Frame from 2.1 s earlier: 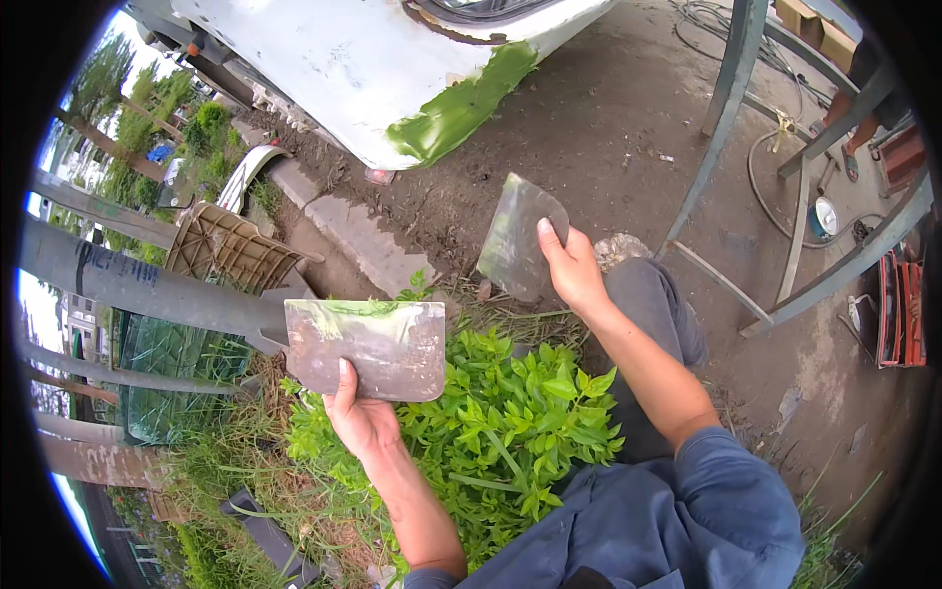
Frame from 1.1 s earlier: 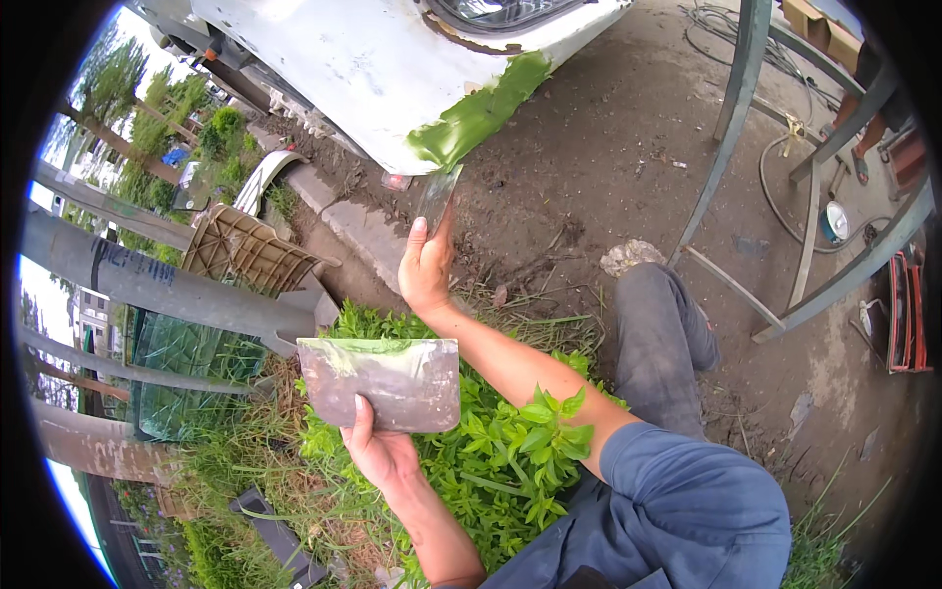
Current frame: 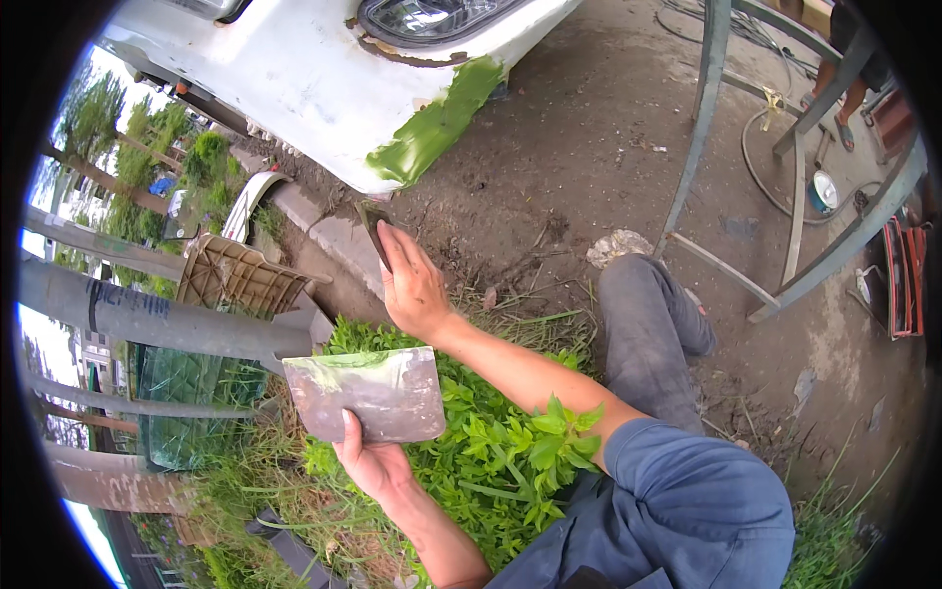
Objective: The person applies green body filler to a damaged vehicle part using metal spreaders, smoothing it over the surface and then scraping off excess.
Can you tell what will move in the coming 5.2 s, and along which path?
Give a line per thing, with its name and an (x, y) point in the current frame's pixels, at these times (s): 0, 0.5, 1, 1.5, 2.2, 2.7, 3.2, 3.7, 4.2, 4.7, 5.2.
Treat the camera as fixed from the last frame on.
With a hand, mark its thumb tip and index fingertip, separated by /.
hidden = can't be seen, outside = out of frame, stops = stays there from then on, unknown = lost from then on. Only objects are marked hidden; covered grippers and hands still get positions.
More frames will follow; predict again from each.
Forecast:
wide metal spreader: (367, 395) (409, 348) (407, 344) (409, 338) (406, 342) (409, 329) (417, 334) (401, 349) (407, 336) (391, 333) (382, 384)
smaller dark metal spreader: (375, 231) (514, 201) (500, 103) (516, 103) (449, 158) (487, 215) (490, 163) (435, 209) (478, 263) (500, 222) (457, 194)
left hand: (344, 414)/(329, 393) (380, 363)/(365, 340) (381, 358)/(370, 336) (382, 352)/(375, 330) (379, 356)/(375, 334) (386, 345)/(373, 322) (393, 347)/(375, 326) (377, 363)/(365, 344) (383, 347)/(362, 328) (367, 350)/(346, 332) (358, 406)/(338, 387)
right hand: (390, 263)/(391, 222) (546, 207)/(531, 193) (509, 137)/(512, 110) (519, 127)/(520, 105) (456, 191)/(461, 155) (503, 217)/(494, 208) (495, 188)/(498, 158) (452, 232)/(450, 205) (502, 269)/(482, 254) (514, 249)/(497, 227) (454, 222)/(469, 189)

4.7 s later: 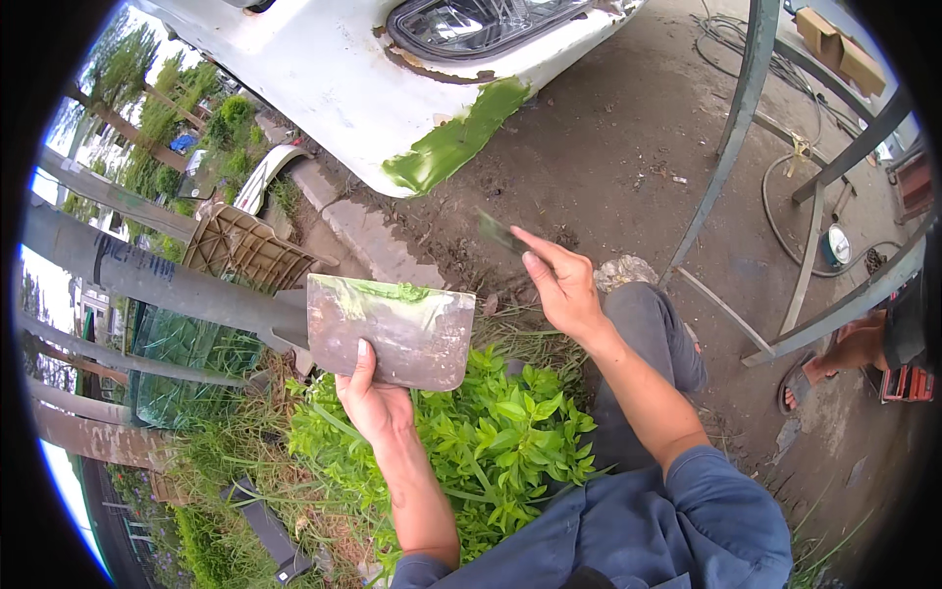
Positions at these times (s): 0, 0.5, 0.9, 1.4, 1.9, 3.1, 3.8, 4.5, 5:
wide metal spreader: (389, 331) (373, 379) (368, 384) (375, 366) (403, 356) (429, 312) (450, 331) (474, 334) (464, 371)
smaller dark metal spreader: (508, 240) (471, 206) (444, 216) (435, 255) (496, 201) (555, 324) (516, 301) (611, 235) (675, 77)
left hand: (364, 345)/(345, 325) (347, 397)/(331, 376) (341, 402)/(326, 382) (351, 379)/(337, 357) (374, 367)/(363, 346) (404, 327)/(383, 310) (464, 354)/(439, 329) (447, 354)/(462, 353) (413, 378)/(419, 369)
right hand: (518, 269)/(504, 245) (464, 233)/(483, 202) (432, 241)/(447, 214) (459, 261)/(459, 246) (506, 227)/(493, 226) (574, 294)/(567, 273) (530, 268)/(515, 250) (634, 208)/(621, 194) (683, 89)/(680, 72)

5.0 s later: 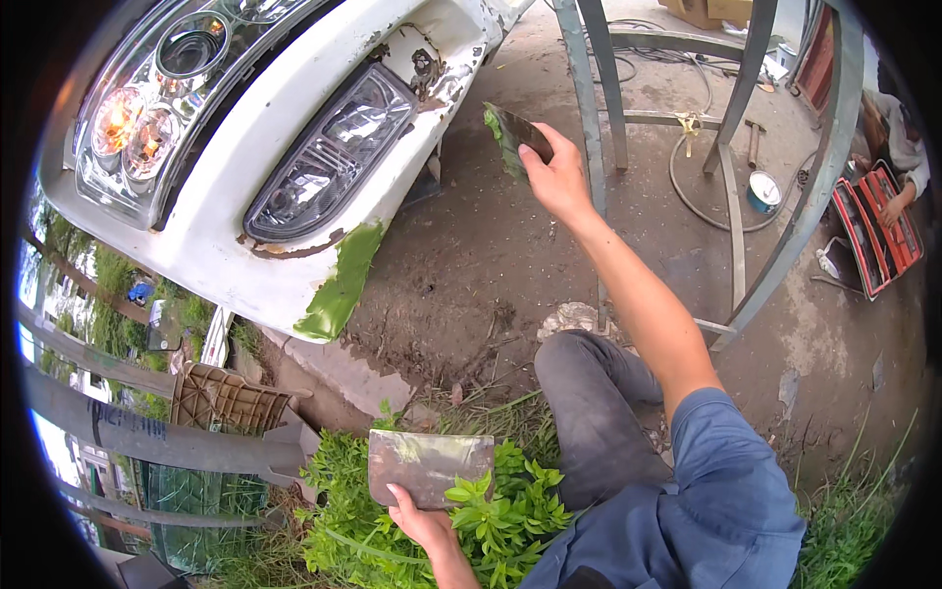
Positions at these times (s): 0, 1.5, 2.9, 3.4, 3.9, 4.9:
wide metal spreader: (430, 468) (466, 448) (471, 448) stops
smaller dark metal spreader: (515, 140) (472, 99) (459, 97) (463, 80) (487, 89) (486, 110)
left hand: (386, 486)/(392, 477) (418, 460)/(425, 455) (423, 456)/(432, 453) stops
right hand: (526, 149)/(519, 132) (498, 113)/(470, 109) (486, 113)/(459, 107) (487, 94)/(461, 86) (514, 101)/(489, 87) (503, 125)/(487, 114)

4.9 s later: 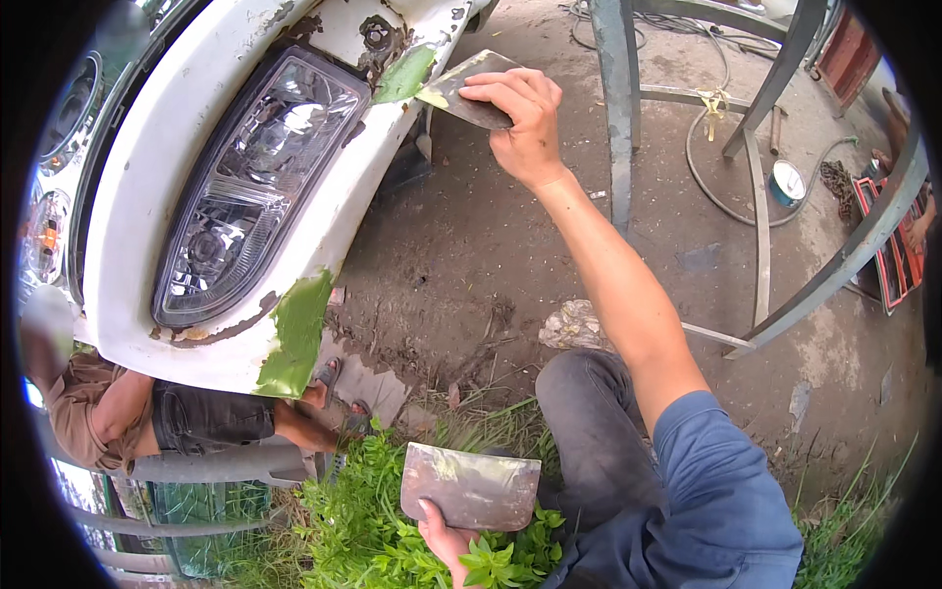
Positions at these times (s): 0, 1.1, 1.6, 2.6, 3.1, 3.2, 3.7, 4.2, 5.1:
wide metal spreader: (469, 487) (475, 486) (476, 488) (418, 423) (423, 444) (424, 444) (378, 479) (451, 458) (420, 483)
smaller dark metal spreader: (471, 90) (443, 114) (391, 122) (470, 246) (453, 434) (470, 427) (506, 419) (484, 430) (402, 104)
left hand: (417, 502)/(426, 489) (431, 498)/(432, 483) (439, 498)/(438, 482) (389, 445)/(368, 416) (402, 446)/(383, 429) (404, 446)/(385, 430) (391, 499)/(370, 489) (467, 478)/(443, 478) (409, 508)/(421, 498)
right hand: (495, 110)/(471, 96) (468, 141)/(437, 131) (410, 139)/(378, 138) (515, 243)/(501, 191) (515, 445)/(456, 436) (530, 438)/(477, 431) (508, 394)/(510, 361) (479, 416)/(464, 395) (447, 105)/(395, 112)

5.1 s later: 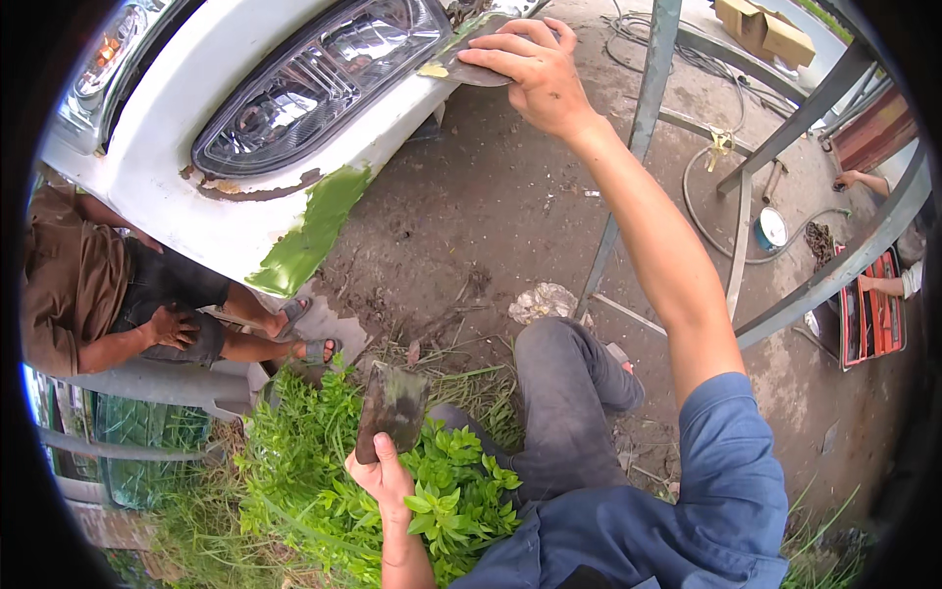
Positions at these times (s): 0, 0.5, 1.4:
left hand: (378, 432)/(388, 426) (382, 428)/(388, 415) (378, 436)/(372, 413)
right hand: (509, 67)/(467, 57) (510, 82)/(475, 67) (514, 69)/(485, 61)

